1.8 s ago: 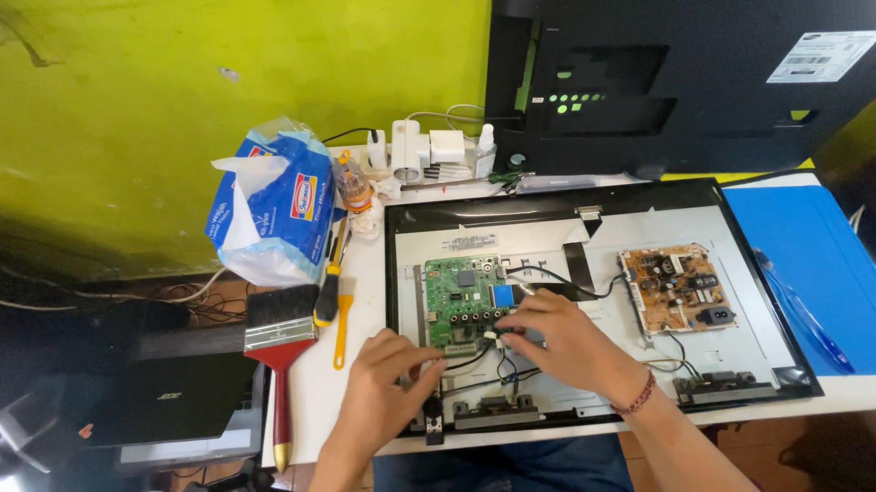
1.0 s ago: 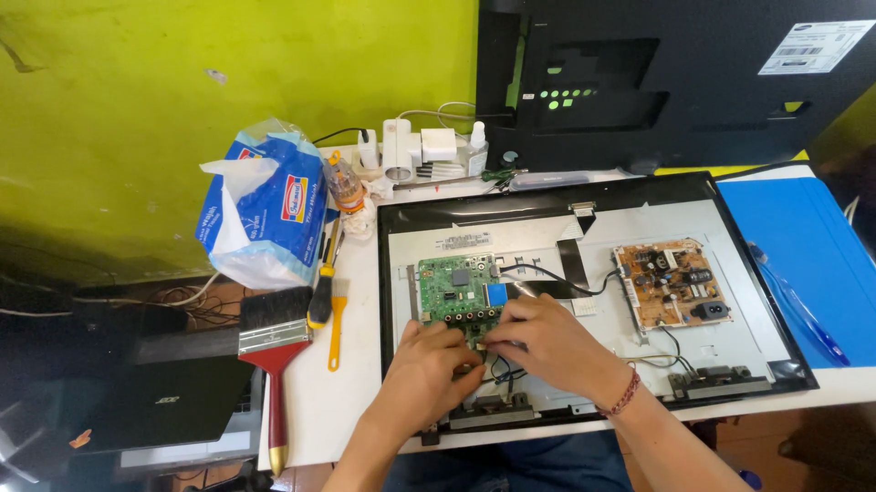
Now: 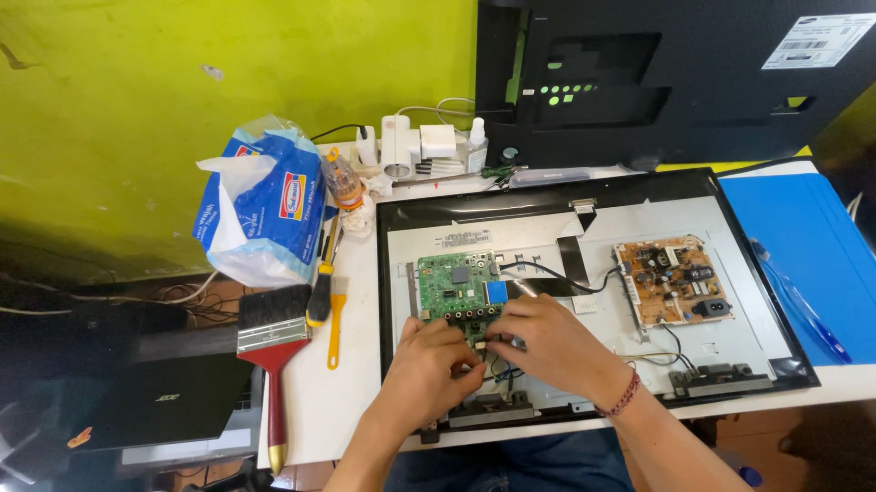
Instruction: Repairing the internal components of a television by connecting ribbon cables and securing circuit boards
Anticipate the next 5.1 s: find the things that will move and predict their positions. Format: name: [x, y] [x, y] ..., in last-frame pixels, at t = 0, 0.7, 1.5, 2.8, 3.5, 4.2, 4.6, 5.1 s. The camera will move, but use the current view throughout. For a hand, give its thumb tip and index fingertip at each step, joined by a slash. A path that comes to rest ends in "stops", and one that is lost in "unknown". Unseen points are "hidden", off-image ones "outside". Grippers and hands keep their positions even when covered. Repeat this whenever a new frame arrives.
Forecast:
left hand: [479, 363]/[470, 373] [481, 362]/[468, 375] [480, 363]/[469, 377] [482, 361]/[471, 372] [477, 349]/[462, 347] stops

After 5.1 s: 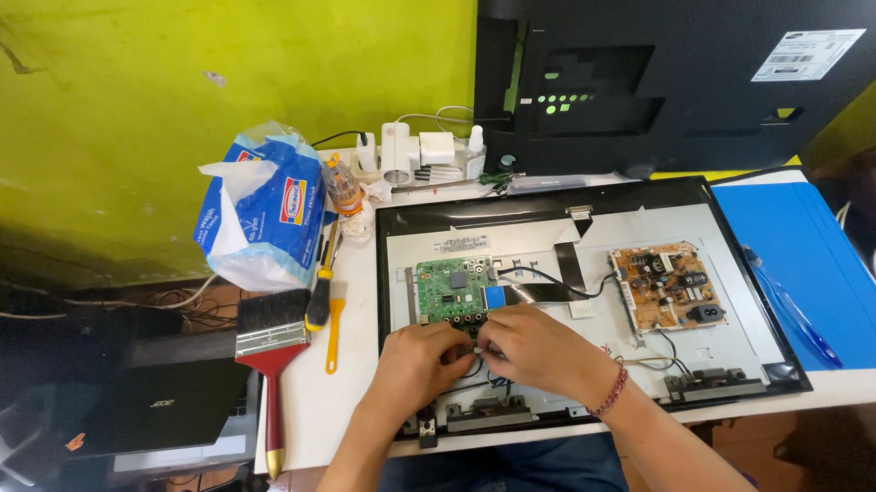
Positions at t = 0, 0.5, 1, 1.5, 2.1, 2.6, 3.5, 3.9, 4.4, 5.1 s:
left hand: [469, 356]/[464, 349] [470, 357]/[466, 348] [470, 356]/[462, 352] [471, 354]/[460, 353] [472, 356]/[465, 351] [474, 355]/[475, 342] [469, 356]/[474, 344] [469, 357]/[469, 349] [470, 368]/[458, 382] [470, 353]/[464, 354]
right hand: [481, 356]/[492, 352] [480, 356]/[487, 350] [479, 352]/[489, 351] [481, 354]/[487, 349] [505, 328]/[497, 323] [495, 356]/[484, 336] [488, 355]/[495, 353] stops

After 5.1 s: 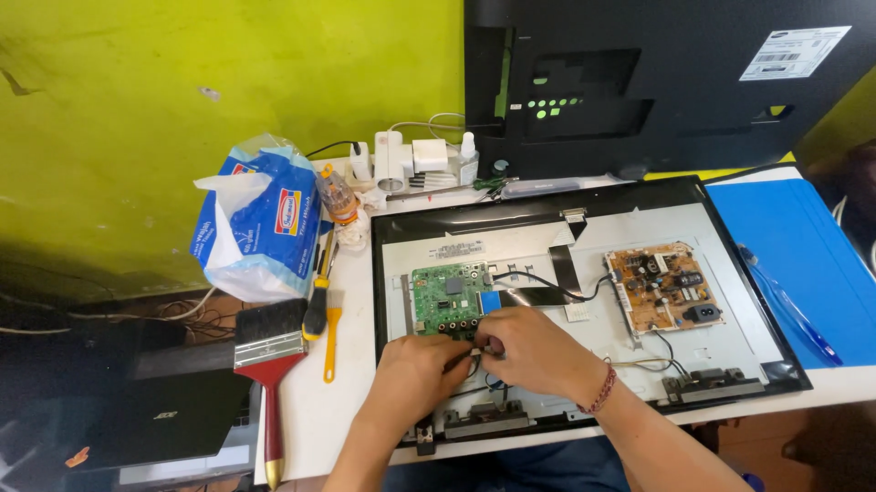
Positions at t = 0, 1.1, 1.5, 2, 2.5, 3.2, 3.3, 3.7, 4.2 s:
left hand: [468, 358]/[462, 359] [417, 328]/[421, 324] [387, 320]/[389, 336] [395, 320]/[395, 332] [419, 318]/[417, 318] [498, 304]/[494, 286] [510, 305]/[505, 290] [526, 314]/[517, 286] [568, 316]/[547, 305]
right hand: [482, 355]/[489, 358] [479, 352]/[483, 354] [477, 347]/[483, 352] [481, 342]/[479, 347] [533, 309]/[544, 261] [532, 317]/[525, 267] [529, 321]/[525, 269] [526, 324]/[522, 280] [584, 303]/[576, 286]

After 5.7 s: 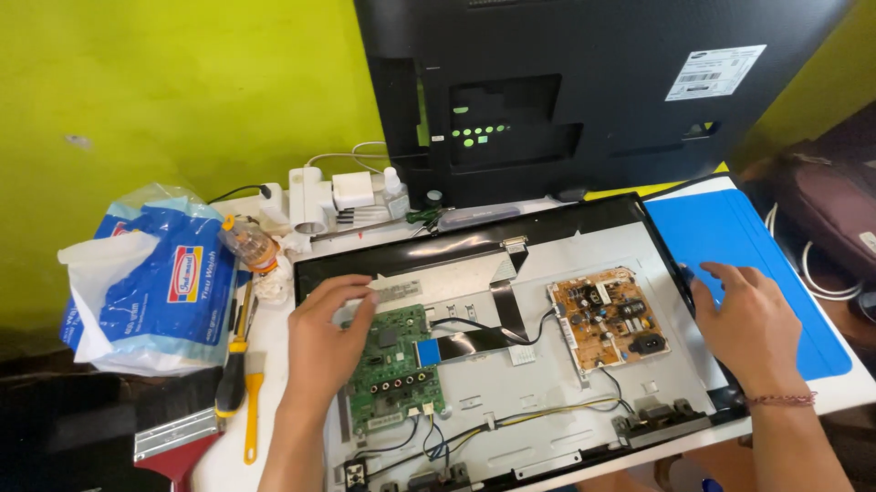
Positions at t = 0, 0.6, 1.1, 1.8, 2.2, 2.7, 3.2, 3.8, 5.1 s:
small yellow brush: [253, 409] [251, 386] [291, 378] [348, 321] [437, 273] [516, 185] [444, 216] [443, 225] [280, 249]
left hand: [372, 297]/[376, 295] [254, 405]/[247, 424] [290, 399]/[288, 403] [367, 318]/[373, 324] [351, 287]/[350, 287] [313, 266]/[311, 255] [298, 263]/[304, 258] [289, 264]/[304, 300] [283, 269]/[303, 303]
right hand: [699, 284]/[703, 267] [605, 247]/[601, 246] [480, 302]/[480, 288] [383, 350]/[382, 336] [456, 271]/[455, 265] [523, 181]/[525, 180] [466, 196]/[463, 202] [452, 219]/[461, 218] [303, 244]/[299, 241]

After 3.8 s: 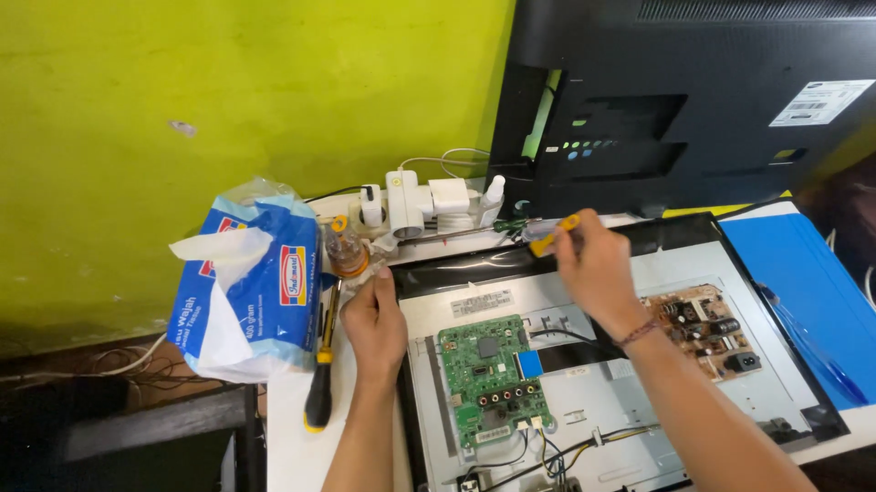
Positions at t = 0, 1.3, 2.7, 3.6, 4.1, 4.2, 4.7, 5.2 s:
small yellow brush: [552, 239] [410, 255] [636, 214] [730, 214] [741, 205] [739, 200] [677, 217] [668, 227]
left hand: [381, 272]/[392, 309] [372, 276]/[390, 312] [373, 278]/[383, 317] [365, 278]/[378, 319] stops
right hand: [550, 233]/[558, 232] [412, 252]/[406, 249] [645, 217]/[633, 218] [739, 213]/[734, 215] [750, 206]/[743, 205] [750, 200]/[741, 199] [676, 209]/[667, 216] [671, 221]/[657, 229]

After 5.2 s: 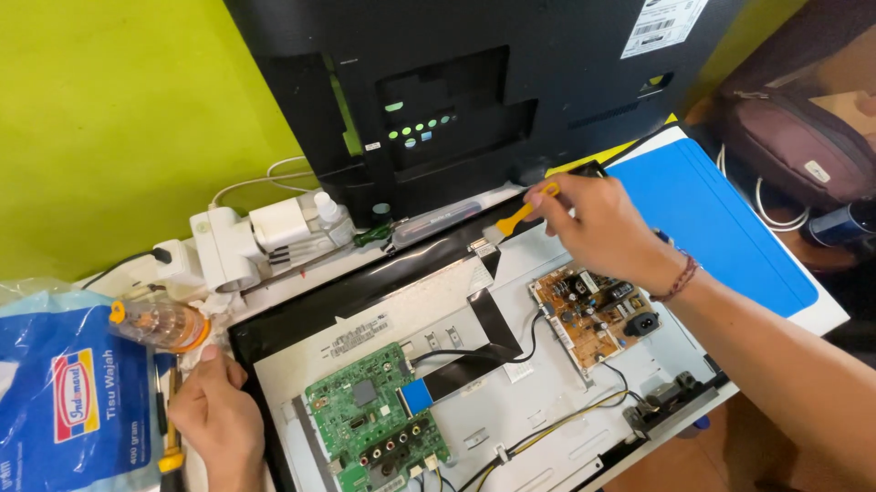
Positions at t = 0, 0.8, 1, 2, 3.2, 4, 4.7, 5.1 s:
small yellow brush: [520, 215] [598, 158] [620, 140] [636, 166] [709, 242] [728, 242] [728, 275] [744, 291]
left hand: [206, 351]/[233, 396] [204, 350]/[237, 391] [205, 351]/[238, 390] [198, 352]/[232, 389] [683, 348]/[637, 248] [649, 362]/[624, 245] [661, 362]/[626, 251] [663, 365]/[632, 250]
right hand: [535, 196]/[528, 204] [606, 153]/[606, 158] [631, 129]/[626, 133] [644, 135]/[642, 155] [704, 222]/[707, 235] [750, 224]/[715, 231] [700, 232]/[695, 249] [720, 261]/[711, 282]

